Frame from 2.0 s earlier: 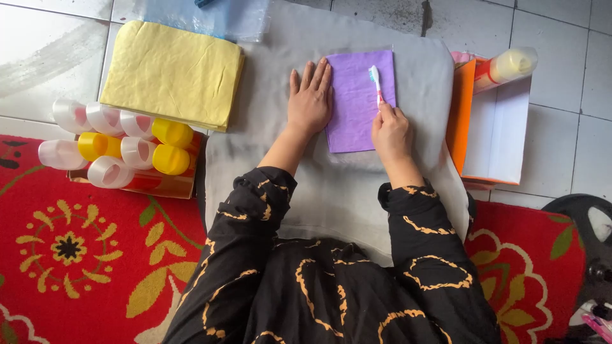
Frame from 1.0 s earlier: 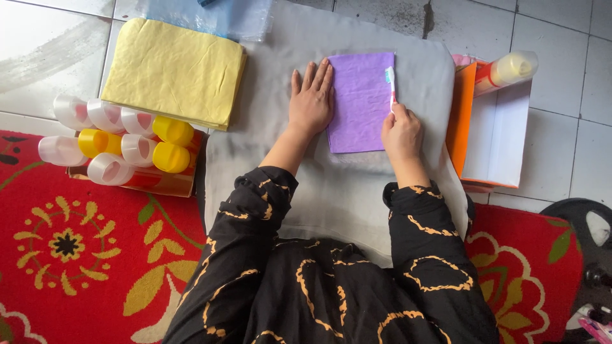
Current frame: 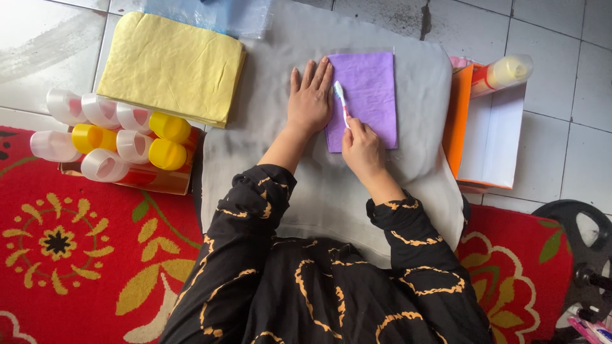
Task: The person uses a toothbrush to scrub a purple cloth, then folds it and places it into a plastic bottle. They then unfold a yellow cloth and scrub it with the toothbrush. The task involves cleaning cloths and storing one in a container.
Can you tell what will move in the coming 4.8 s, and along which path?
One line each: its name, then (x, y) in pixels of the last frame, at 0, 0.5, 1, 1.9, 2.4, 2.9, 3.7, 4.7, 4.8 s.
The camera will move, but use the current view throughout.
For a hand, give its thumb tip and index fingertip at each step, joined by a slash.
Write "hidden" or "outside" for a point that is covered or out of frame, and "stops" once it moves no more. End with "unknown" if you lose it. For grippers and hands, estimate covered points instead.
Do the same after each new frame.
red and white toothbrush: (345, 112) (346, 112) (359, 111) (379, 109) (395, 109) (395, 111) (347, 121) (359, 120) (362, 120)
left hand: (332, 89)/(330, 65) (334, 91)/(330, 65) (334, 90)/(330, 65) (333, 89)/(330, 65) (334, 89)/(330, 65) (334, 88)/(331, 64) (336, 113)/(333, 90) stops
right hand: (350, 130)/(347, 121) (351, 131)/(348, 122) (362, 128)/(359, 119) (382, 126)/(378, 118) (397, 127)/(394, 119) (397, 128)/(396, 122) (349, 139)/(346, 130) (359, 138)/(358, 131) (363, 137)/(361, 131)

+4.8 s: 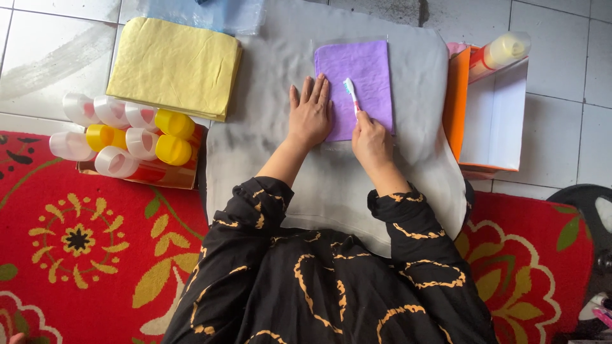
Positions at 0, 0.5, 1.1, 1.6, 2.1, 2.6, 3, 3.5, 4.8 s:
red and white toothbrush: (357, 107) (366, 107) (384, 106) (389, 106) (379, 103) (344, 119) (344, 119) (345, 119) (371, 117)
right hand: (359, 124)/(357, 118) (367, 124)/(366, 115) (384, 123)/(383, 116) (388, 123)/(388, 117) (381, 124)/(380, 115) (348, 137)/(345, 129) (347, 138)/(345, 129) (349, 137)/(346, 129) (373, 134)/(372, 125)

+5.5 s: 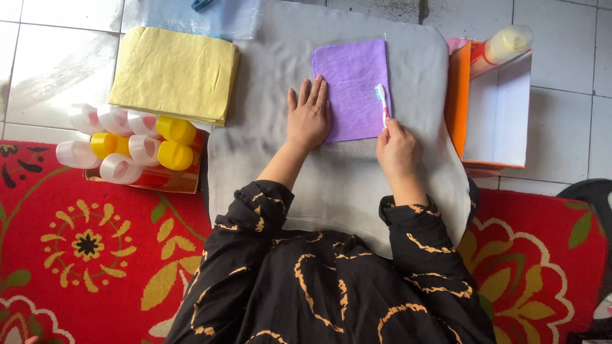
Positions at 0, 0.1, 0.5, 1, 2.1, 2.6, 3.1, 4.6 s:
red and white toothbrush: (385, 114) (387, 114) (388, 113) (385, 114) (340, 127) (342, 127) (358, 125) (387, 119)
left hand: (327, 103)/(323, 82) (327, 103)/(323, 82) (327, 104)/(323, 82) (326, 107)/(324, 82) (327, 112)/(325, 92) (323, 116)/(323, 96) stops
right hand: (386, 131)/(386, 123) (388, 131)/(387, 123) (388, 130)/(387, 123) (386, 130)/(386, 125) (343, 145)/(340, 136) (344, 146)/(342, 138) (361, 142)/(360, 135) (387, 137)/(387, 131)

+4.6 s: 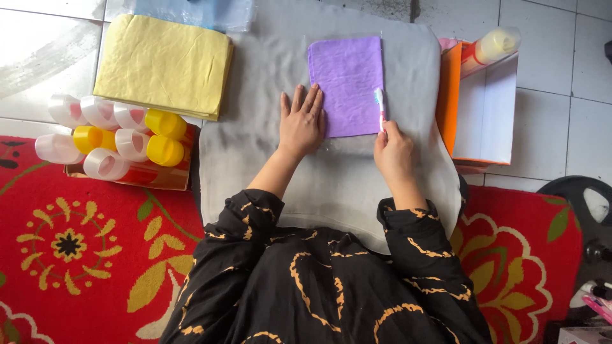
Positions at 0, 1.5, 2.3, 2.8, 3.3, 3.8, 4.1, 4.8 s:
red and white toothbrush: (382, 117) (343, 134) (359, 132) (379, 130) (386, 130) (373, 132) (346, 139) (341, 142)
left hand: (322, 113)/(320, 91) (320, 117)/(319, 92) (320, 117)/(319, 92) (320, 117)/(320, 92) (320, 117)/(320, 92) (320, 114)/(322, 90) (322, 118)/(323, 98) (322, 123)/(324, 103)
right hand: (382, 134)/(382, 129) (347, 151)/(344, 142) (362, 150)/(359, 141) (381, 147)/(379, 139) (385, 146)/(384, 141) (376, 152)/(374, 142) (349, 157)/(347, 150) (344, 157)/(341, 149)

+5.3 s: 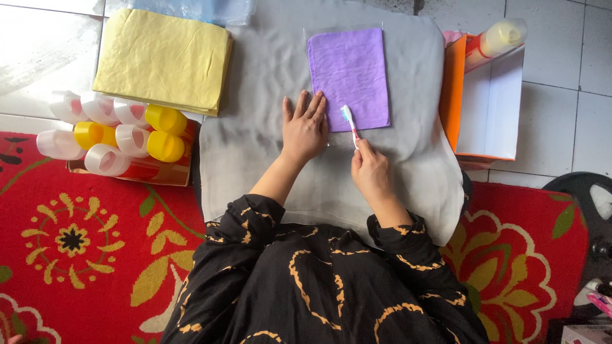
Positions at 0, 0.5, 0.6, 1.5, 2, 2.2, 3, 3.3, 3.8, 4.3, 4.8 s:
red and white toothbrush: (355, 135) (368, 133) (369, 132) (391, 129) (392, 129) (381, 130) (341, 144) (345, 145) (369, 142) (385, 139) (392, 139)
right hand: (357, 151)/(355, 144) (370, 151)/(368, 143) (371, 150)/(370, 144) (392, 146)/(390, 140) (390, 146)/(389, 140) (381, 150)/(379, 144) (344, 162)/(342, 155) (348, 162)/(346, 154) (368, 159)/(366, 151) (385, 157)/(384, 149) (392, 156)/(390, 149)

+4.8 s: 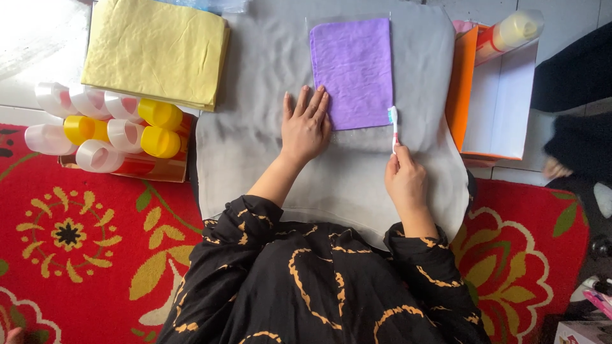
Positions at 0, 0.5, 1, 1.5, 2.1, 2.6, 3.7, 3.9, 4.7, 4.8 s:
red and white toothbrush: (395, 138) (397, 136) (434, 75) (423, 78) stops
translucent plastic bottle with red label: (112, 161) (112, 161) (112, 161) (112, 161) (112, 161) (111, 161) (89, 168) (35, 178) (280, 64) (281, 68)
left hand: (325, 117)/(328, 93) (326, 115)/(328, 91) (333, 112)/(328, 89) (327, 105)/(324, 82) (299, 113)/(291, 94) (118, 172)/(81, 178) (89, 170)/(43, 167) (42, 180)/outside (289, 79)/(305, 70) (287, 80)/(304, 71)
right hand: (394, 156)/(393, 148) (397, 156)/(396, 149) (429, 93)/(439, 76) (413, 103)/(423, 85) (370, 122)/(373, 101) (381, 134)/(384, 111) (377, 140)/(379, 120) (376, 141)/(378, 124) (305, 116)/(318, 95) (306, 115)/(318, 96)

